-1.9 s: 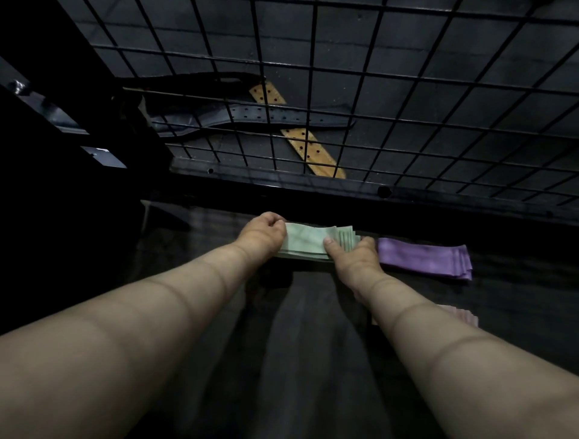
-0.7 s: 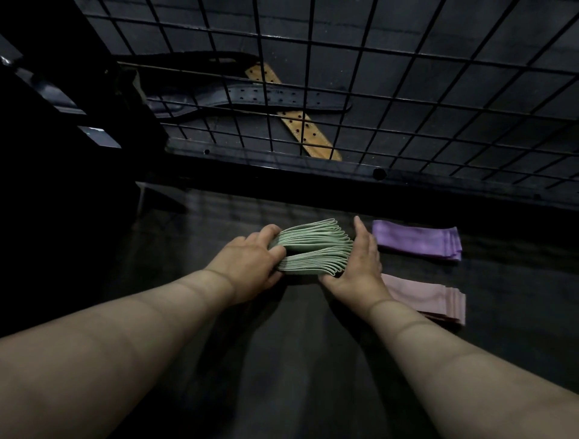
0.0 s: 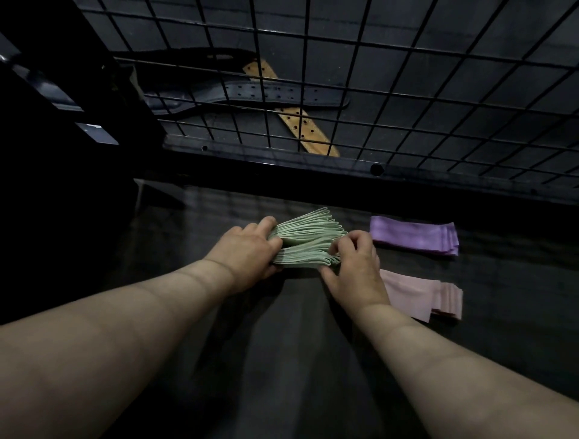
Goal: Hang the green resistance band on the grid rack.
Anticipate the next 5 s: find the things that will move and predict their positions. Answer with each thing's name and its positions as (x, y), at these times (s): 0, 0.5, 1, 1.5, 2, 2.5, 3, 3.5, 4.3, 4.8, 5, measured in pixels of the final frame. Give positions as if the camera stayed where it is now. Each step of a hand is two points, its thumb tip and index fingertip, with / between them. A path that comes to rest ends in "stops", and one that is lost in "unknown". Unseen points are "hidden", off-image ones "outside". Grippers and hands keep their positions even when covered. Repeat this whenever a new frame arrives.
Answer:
bunch of green resistance bands: (308, 240) (303, 238) (303, 236) (302, 234) (301, 232) (299, 233) (292, 241) (295, 242) (357, 135) hidden hidden
left hand: (282, 265)/(277, 243) (275, 272)/(271, 247) (280, 268)/(275, 245) (281, 268)/(275, 244) (279, 264)/(273, 245) (275, 263)/(277, 252) (286, 262)/(282, 243) (286, 265)/(289, 232) (345, 200)/(346, 150) unknown
right hand: (322, 268)/(332, 253) (320, 265)/(332, 251) (329, 267)/(334, 254) (334, 263)/(341, 248) (331, 261)/(335, 244) (326, 257)/(328, 234) (277, 260)/(284, 216) (289, 234)/(295, 233) (379, 65)/(302, 110) unknown

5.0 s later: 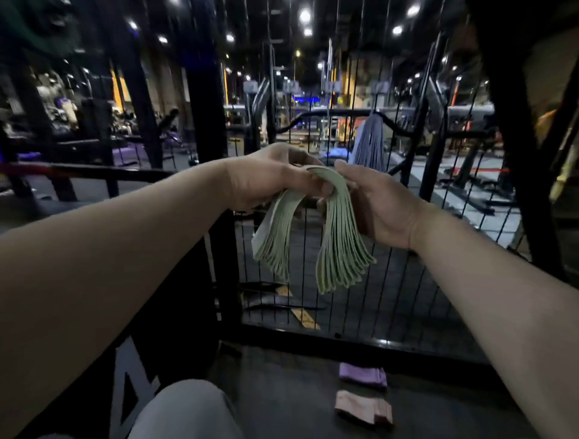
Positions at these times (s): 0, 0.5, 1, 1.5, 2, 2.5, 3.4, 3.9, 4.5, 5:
bunch of green resistance bands: (324, 213) (288, 184) (264, 167) (263, 166) (254, 161) (249, 158) (247, 126) (250, 133) (248, 146) (247, 148)
left hand: (328, 196)/(324, 186) (300, 153)/(297, 144) (262, 153)/(259, 119) (253, 129)/(245, 124) (250, 126)/(245, 120) (244, 130)/(241, 127) (238, 102)/(234, 100) (238, 112)/(237, 113) (241, 118)/(240, 119) (243, 126)/(243, 123)
right hand: (333, 165)/(308, 188) (283, 162)/(285, 149) (246, 131)/(259, 128) (245, 126)/(258, 124) (248, 128)/(248, 93) (250, 134)/(255, 119) (253, 105)/(253, 100) (256, 115)/(256, 113) (247, 122)/(255, 118) (245, 125)/(251, 125)

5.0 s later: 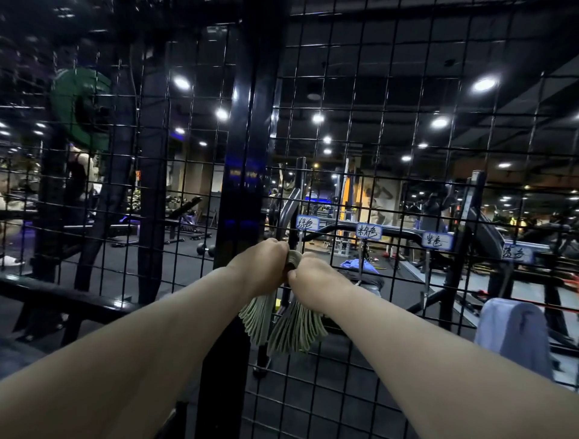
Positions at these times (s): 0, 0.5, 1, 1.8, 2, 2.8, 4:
bunch of green resistance bands: (288, 305) (283, 306) (283, 308) (283, 310) (285, 303) (287, 290) (286, 301)
left hand: (285, 269)/(285, 262) (285, 274)/(285, 268) (291, 267)/(286, 277) (282, 277)/(284, 275) (282, 287)/(285, 269) (286, 309)/(279, 280) (280, 275)/(280, 243)
right hand: (290, 271)/(298, 269) (291, 272)/(299, 273) (287, 269)/(301, 266) (284, 266)/(301, 265) (287, 279)/(305, 263) (283, 297)/(313, 263) (299, 264)/(297, 247)

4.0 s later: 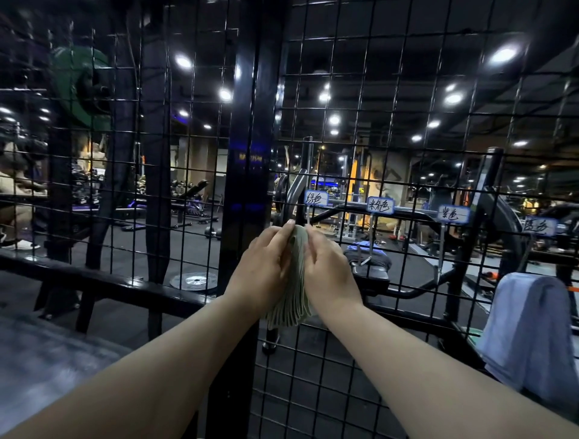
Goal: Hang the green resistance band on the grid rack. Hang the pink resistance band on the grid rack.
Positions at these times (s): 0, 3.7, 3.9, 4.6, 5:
left hand: (289, 250)/(289, 218) outside outside outside outside
right hand: (308, 238)/(306, 222) outside outside outside outside

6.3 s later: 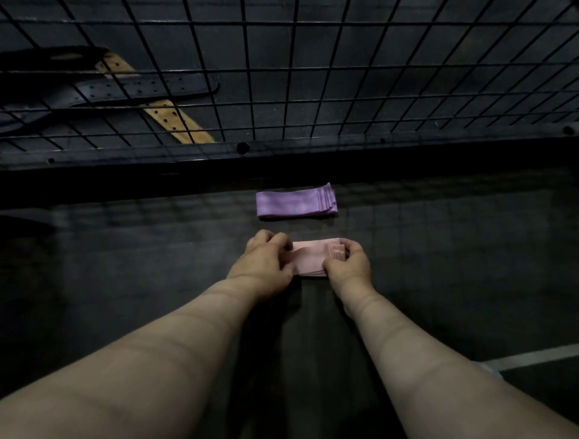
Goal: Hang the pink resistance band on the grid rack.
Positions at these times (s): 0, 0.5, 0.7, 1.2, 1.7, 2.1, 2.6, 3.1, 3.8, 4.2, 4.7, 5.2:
bunch of pink resistance bands: (311, 257) (310, 261) (312, 262) (312, 259) (310, 263) (309, 257) (301, 278) hidden hidden hidden hidden hidden
left hand: (292, 264)/(291, 248) (281, 276)/(287, 255) (274, 279)/(288, 261) (277, 281)/(283, 236) (280, 288)/(286, 271) (281, 269)/(285, 266) (299, 299)/(302, 271) unknown
right hand: (324, 264)/(331, 243) (327, 272)/(326, 251) (327, 281)/(330, 262) (328, 283)/(341, 238) (331, 283)/(342, 235) (332, 287)/(338, 233) (293, 295)/(297, 266) unknown

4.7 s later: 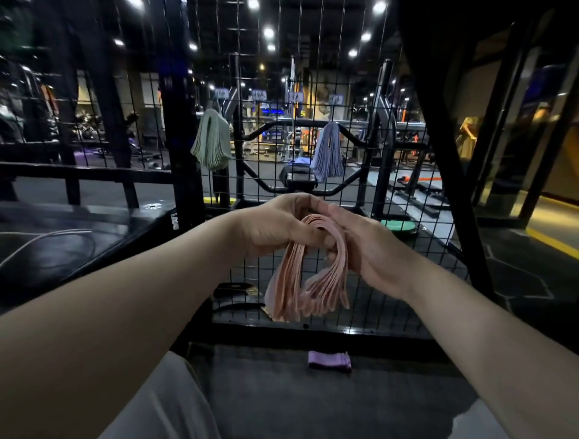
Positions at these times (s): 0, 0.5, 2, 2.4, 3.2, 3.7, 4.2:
bunch of pink resistance bands: (311, 265) (299, 257) (285, 276) (284, 262) (280, 202) (252, 177) (250, 150)
left hand: (327, 246)/(334, 221) (307, 233)/(321, 197) (291, 237)/(297, 204) (282, 203)/(285, 167) (276, 171)/(281, 156) (248, 143)/(252, 140) (238, 125)/(249, 119)
right hand: (327, 208)/(306, 223) (307, 235)/(305, 204) (306, 217)/(291, 188) (292, 187)/(282, 155) (293, 163)/(286, 150) (265, 146)/(257, 140) (261, 124)/(255, 117)

